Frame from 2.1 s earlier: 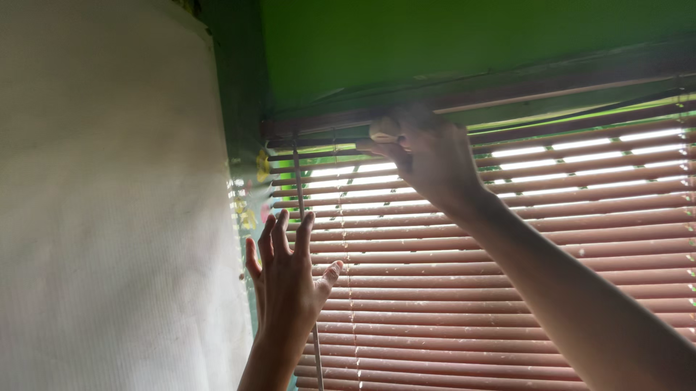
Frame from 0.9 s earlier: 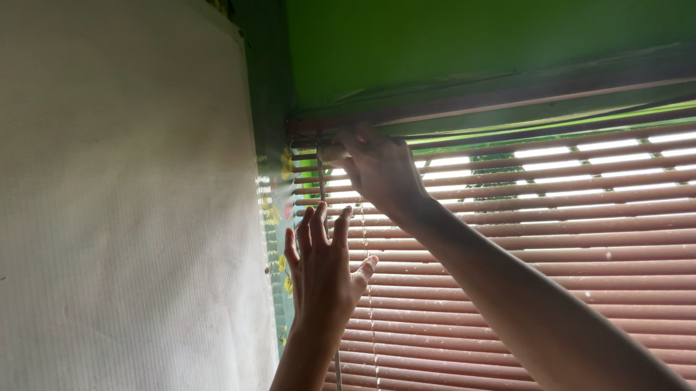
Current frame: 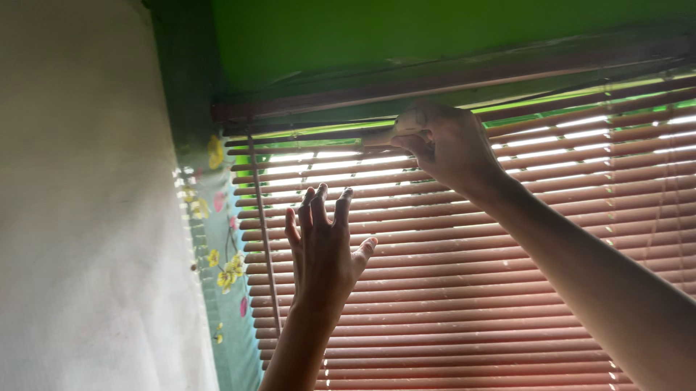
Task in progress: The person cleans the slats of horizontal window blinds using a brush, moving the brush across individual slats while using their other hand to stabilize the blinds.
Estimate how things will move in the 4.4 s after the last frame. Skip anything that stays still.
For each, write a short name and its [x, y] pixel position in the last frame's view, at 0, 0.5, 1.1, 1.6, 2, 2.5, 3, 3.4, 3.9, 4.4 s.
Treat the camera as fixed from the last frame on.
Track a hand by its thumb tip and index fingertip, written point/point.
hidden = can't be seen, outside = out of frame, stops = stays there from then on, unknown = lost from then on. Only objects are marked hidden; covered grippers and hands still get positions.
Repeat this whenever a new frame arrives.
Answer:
wooden-handled paintbrush: [391, 136] [478, 139] [394, 153] [552, 138] [647, 125] outside outside outside outside outside
left hand: [373, 243]/[345, 191] [395, 249]/[371, 196] [404, 254]/[381, 196] [475, 240]/[454, 178] [506, 253]/[475, 194] [510, 261]/[482, 199] [524, 257]/[501, 193] [562, 249]/[544, 180] [588, 258]/[571, 188] [600, 259]/[586, 187]
right hand: [393, 141]/[399, 132] [489, 141]/[487, 136] [404, 149]/[402, 149] [568, 143]/[574, 136] [676, 138]/[680, 120] outside outside outside outside outside

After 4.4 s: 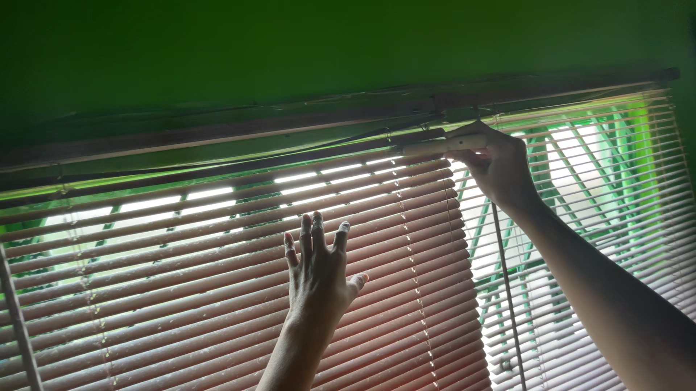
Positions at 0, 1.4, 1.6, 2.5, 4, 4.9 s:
wooden-handled paintbrush: [435, 146] [431, 138] [454, 125] [426, 157] [469, 160] [399, 163]
left hand: [362, 280]/[344, 221] [368, 274]/[349, 214] [368, 274]/[349, 215] [367, 280]/[348, 222] [364, 286]/[347, 228] [335, 291]/[316, 235]
right hand: [449, 153]/[449, 142] [448, 142]/[452, 129] [464, 131]/[471, 122] [445, 164]/[442, 153] [475, 160]/[486, 151] [403, 168]/[408, 156]

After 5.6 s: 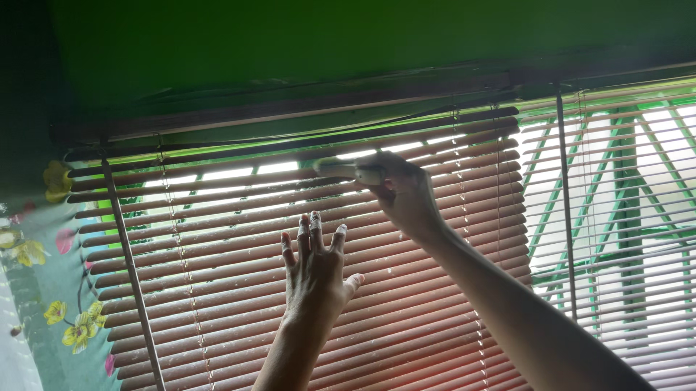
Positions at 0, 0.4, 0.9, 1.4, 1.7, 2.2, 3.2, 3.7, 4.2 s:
wooden-handled paintbrush: [348, 169] [397, 164] [430, 156] [284, 185] [215, 190] [155, 205] [84, 228] [97, 231] [210, 241]
left hand: [361, 280]/[339, 222] [352, 283]/[331, 227] [342, 278]/[320, 225] [281, 297]/[255, 245] [251, 306]/[222, 253] [197, 299]/[176, 267] [54, 268]/[98, 269] [79, 275]/[106, 278] [211, 269]/[233, 283]
right hand: [360, 174]/[359, 165] [409, 174]/[408, 161] [436, 168]/[440, 153] [295, 191]/[289, 183] [226, 197]/[219, 189] [178, 229]/[154, 209] [104, 318]/[95, 292] [172, 278]/[166, 257] [226, 280]/[209, 263]

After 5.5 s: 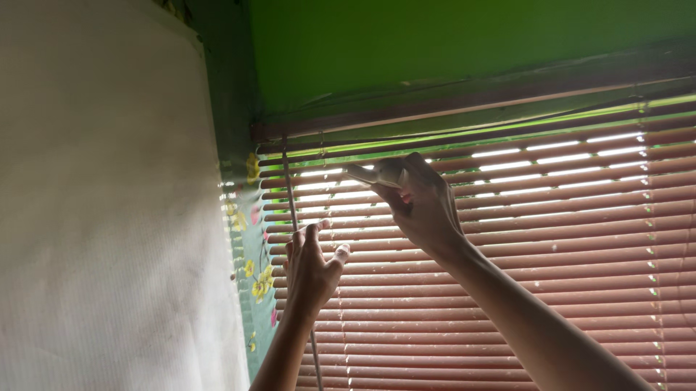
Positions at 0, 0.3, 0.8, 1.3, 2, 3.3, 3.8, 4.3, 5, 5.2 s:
wooden-handled paintbrush: [375, 175] [414, 175] [443, 165] [431, 160] [375, 162] [393, 156] [442, 154] [426, 163] [330, 142] [311, 155]
brown blind tilt wand: [295, 219] [295, 219] [295, 219] [295, 219] [295, 219] [295, 219] [295, 219] [295, 219] [257, 237] [242, 243]
left hand: [345, 249]/[323, 222] [358, 242]/[340, 214] [381, 242]/[359, 213] [365, 246]/[344, 217] [357, 244]/[335, 218] [348, 246]/[323, 222] [348, 253]/[331, 228] [351, 254]/[334, 229] [316, 265]/[281, 248] [314, 264]/[272, 253]
right hand: [374, 184]/[383, 166] [413, 181]/[424, 163] [447, 175]/[455, 163] [431, 164]/[444, 151] [377, 162]/[385, 153] [393, 162]/[404, 153] [446, 155]/[455, 148] [433, 165]/[445, 158] [336, 138]/[345, 135] [309, 159]/[316, 154]

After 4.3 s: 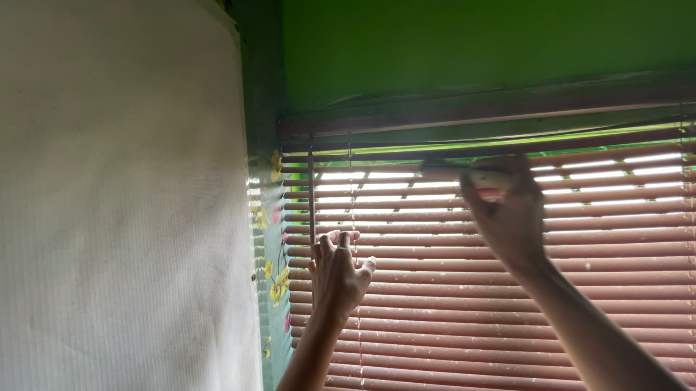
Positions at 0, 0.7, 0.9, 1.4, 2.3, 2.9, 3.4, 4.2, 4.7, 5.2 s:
wooden-handled paintbrush: [459, 173] [361, 147] [341, 159] [336, 156] [303, 207] [363, 205] [440, 197] [510, 193] [652, 197] [598, 192]
brown blind tilt wand: [313, 228] [288, 241] [275, 248] [272, 249] [266, 255] [285, 251] [350, 253] stops
left hand: [371, 262]/[354, 236] [333, 271]/[297, 252] [331, 270]/[289, 257] [335, 271]/[293, 254] [329, 276]/[290, 259] [337, 277]/[298, 257] [359, 280]/[323, 248] [413, 269]/[386, 232] [453, 273]/[425, 236] [449, 276]/[419, 237]
right hand: [466, 176]/[479, 169] [368, 143]/[377, 140] [338, 163]/[346, 158] [333, 155]/[342, 152] [324, 232]/[306, 216] [368, 242]/[368, 215] [446, 223]/[455, 202] [508, 213]/[523, 193] [657, 219]/[683, 197] [603, 207]/[621, 195]

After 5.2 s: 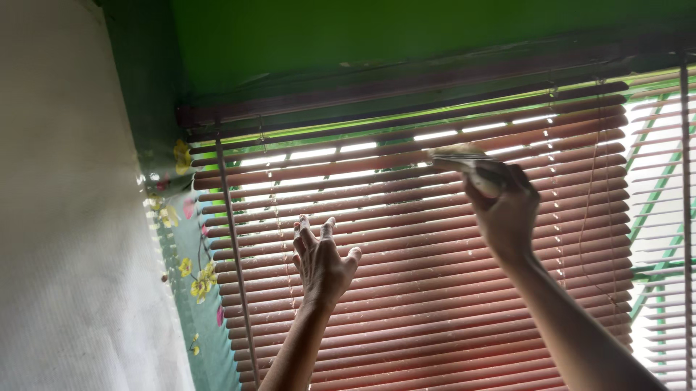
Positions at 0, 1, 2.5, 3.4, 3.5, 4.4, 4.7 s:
wooden-handled paintbrush: [463, 162] [375, 175] [390, 181] [583, 152] [587, 154] [629, 125] outside
left hand: [357, 252]/[327, 220] [322, 286]/[305, 240] [318, 284]/[307, 241] [371, 253]/[359, 214] [414, 252]/[405, 214] [450, 256]/[438, 219] [442, 257]/[429, 221]
right hand: [468, 174]/[479, 162] [385, 197]/[394, 179] [404, 199]/[412, 179] [608, 167]/[621, 148] [605, 172]/[620, 152] [659, 145]/[674, 123] outside

